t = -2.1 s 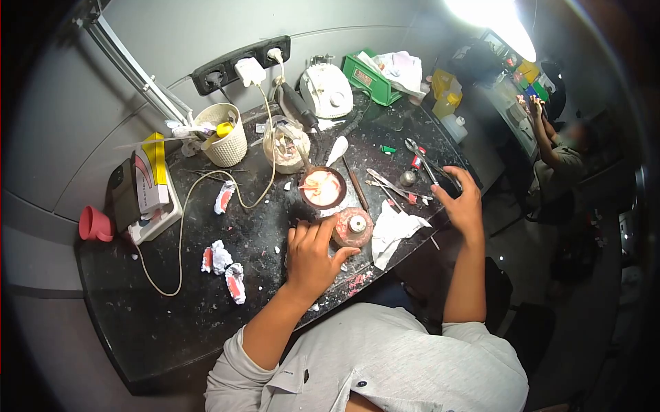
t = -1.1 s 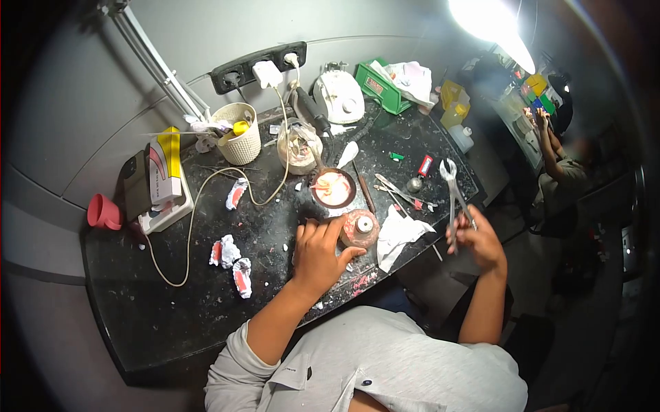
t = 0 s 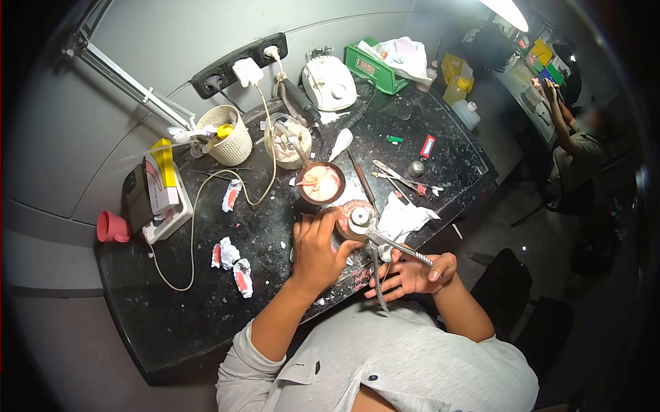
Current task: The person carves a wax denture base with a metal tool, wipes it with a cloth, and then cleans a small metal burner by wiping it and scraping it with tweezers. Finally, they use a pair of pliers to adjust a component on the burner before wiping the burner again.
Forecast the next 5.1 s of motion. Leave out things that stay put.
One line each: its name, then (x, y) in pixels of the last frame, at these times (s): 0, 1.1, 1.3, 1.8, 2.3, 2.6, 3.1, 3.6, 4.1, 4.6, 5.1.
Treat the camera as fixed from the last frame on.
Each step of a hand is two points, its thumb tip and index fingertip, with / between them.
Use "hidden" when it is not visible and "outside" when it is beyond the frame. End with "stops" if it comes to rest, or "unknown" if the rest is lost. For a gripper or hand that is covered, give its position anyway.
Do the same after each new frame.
metal pliers: (384, 250) (389, 245) (389, 243) (390, 244) (388, 241) (389, 241) (392, 237) (401, 234) (458, 173) (450, 163) (452, 171)
left hand: (359, 241)/(339, 210) (361, 240)/(344, 207) (362, 239)/(344, 206) (367, 239)/(347, 196) (358, 239)/(347, 196) (365, 241)/(350, 197) (360, 239)/(347, 195) (361, 243)/(356, 197) (369, 244)/(354, 190) (360, 242)/(345, 192) (356, 244)/(344, 195)
right hand: (435, 277)/(392, 260) (437, 266)/(393, 255) (437, 264)/(390, 254) (436, 263)/(370, 263) (441, 257)/(368, 264) (444, 253)/(370, 265) (442, 241)/(375, 262) (449, 228)/(394, 263) (465, 195)/(466, 174) (446, 177)/(455, 163) (358, 232)/(355, 210)

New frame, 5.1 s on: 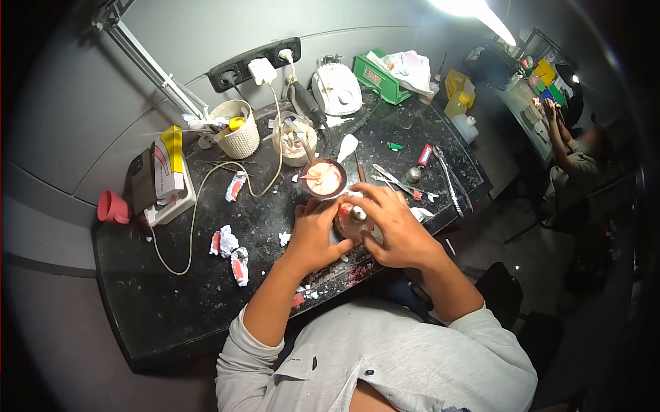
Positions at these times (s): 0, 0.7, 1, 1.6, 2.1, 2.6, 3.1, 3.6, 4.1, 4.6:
small round metal burner cap: (358, 214) (356, 212) (358, 212) (369, 208) (378, 205) stops
white wiping cloth: (419, 215) (419, 215) (419, 215) (419, 215) (419, 215) (397, 227) (350, 214) (389, 206) (362, 217) (358, 246)
right hand: (355, 227)/(354, 206) (360, 215)/(360, 180) (349, 220)/(363, 180) (361, 222)/(355, 185) (407, 232)/(415, 203) (410, 233)/(405, 220) (352, 227)/(350, 201) (402, 216)/(393, 200) (365, 210)/(362, 199) (362, 229)/(373, 232)

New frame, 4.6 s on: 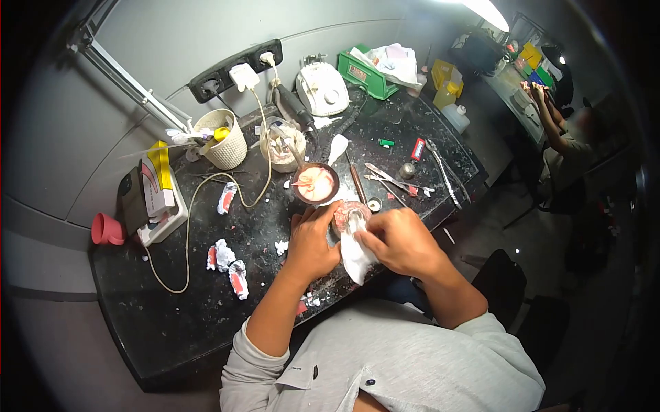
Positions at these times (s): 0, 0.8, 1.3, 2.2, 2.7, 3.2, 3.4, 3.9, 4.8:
white wiping cloth: (357, 250) (347, 218) (417, 193) stops
left hand: (348, 236)/(338, 199) (356, 239)/(340, 200) (357, 243)/(338, 202) (356, 242)/(339, 199) (357, 244)/(338, 204) (346, 250)/(328, 210) stops
right hand: (359, 232)/(370, 234) (354, 226)/(349, 204) (421, 188)/(422, 172) (369, 226)/(373, 205) (437, 192)/(438, 191) (423, 186)/(426, 191) (416, 180)/(420, 186) (404, 180)/(410, 191) (402, 188)/(413, 171)

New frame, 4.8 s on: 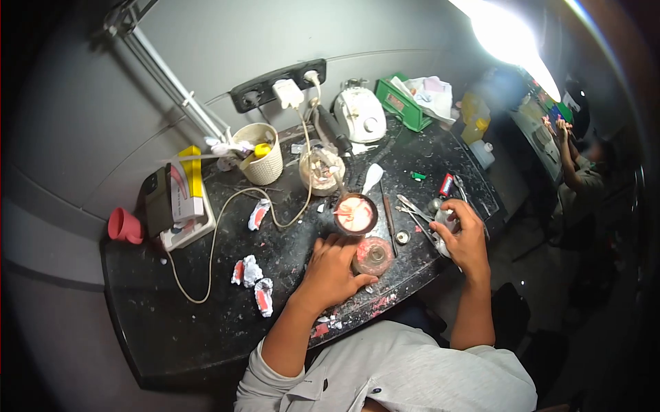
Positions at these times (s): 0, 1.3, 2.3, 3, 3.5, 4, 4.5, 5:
white wiping cloth: (444, 225) (448, 179) stops
long metal tweezers: hidden hidden hidden (256, 187) (303, 201) (381, 296) (398, 300) (401, 246)
left hand: (374, 277)/(361, 239) (270, 245)/(277, 223) (169, 238)/(189, 234) (180, 231)/(198, 230) (239, 213)/(251, 218) (373, 292)/(365, 286) (384, 317)/(360, 290) (258, 323)/(241, 312)
right hand: (433, 224)/(443, 208) (433, 220)/(437, 200) (281, 194)/(283, 187) (296, 197)/(299, 186) (331, 221)/(349, 212) (402, 321)/(406, 295) (409, 300)/(412, 284) (396, 247)/(398, 240)

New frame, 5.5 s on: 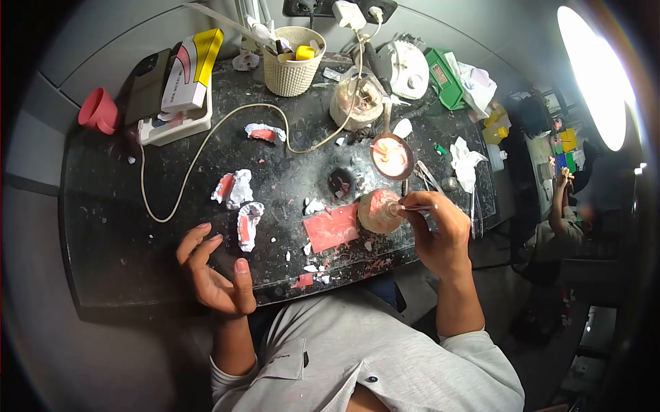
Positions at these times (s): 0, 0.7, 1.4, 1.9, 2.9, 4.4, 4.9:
long metal tweezers: (416, 208) (461, 207) (475, 226) (461, 220) (456, 226) (447, 220) (442, 221)
short burner wick: hidden (400, 212) (419, 213) (407, 206) stops
left hand: (237, 259)/(215, 233) (234, 256)/(212, 231) (390, 217)/(391, 203) (396, 205)/(393, 196) (393, 204)/(391, 199) (399, 200)/(397, 195) (394, 198)/(395, 196)
right hand: (405, 208)/(410, 199) (454, 206)/(467, 200) (466, 224)/(489, 220) (454, 221)/(474, 215) (447, 225)/(463, 216) (440, 217)/(453, 213) (441, 217)/(450, 216)

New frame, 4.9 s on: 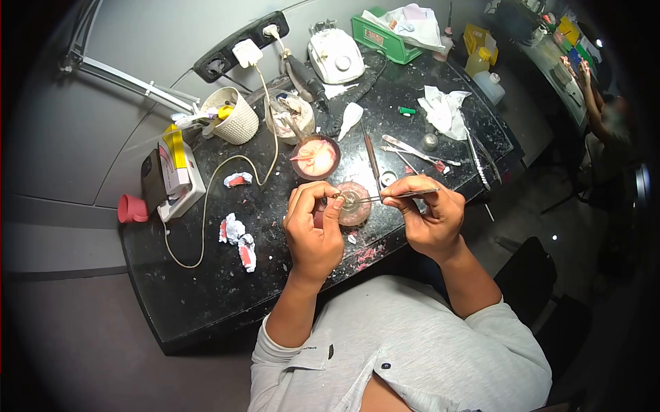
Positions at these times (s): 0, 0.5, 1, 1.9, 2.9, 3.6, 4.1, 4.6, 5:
long metal tweezers: (392, 196) (392, 196) (402, 195) (417, 192) (215, 89) (223, 89) (229, 90) stops
left hand: (334, 193)/(332, 191) (335, 196)/(332, 191) (334, 195)/(330, 190) (336, 197)/(333, 194) (343, 201)/(338, 196) (343, 201)/(340, 195) (345, 190)/(345, 180) (345, 192)/(348, 177) (347, 194)/(349, 185)
right hand: (394, 191)/(394, 188) (390, 194)/(393, 188) (397, 195)/(404, 182) (410, 190)/(417, 180) (200, 78)/(205, 69) (270, 91)/(273, 57) (395, 183)/(395, 166) (387, 188)/(392, 160) (393, 191)/(399, 166)

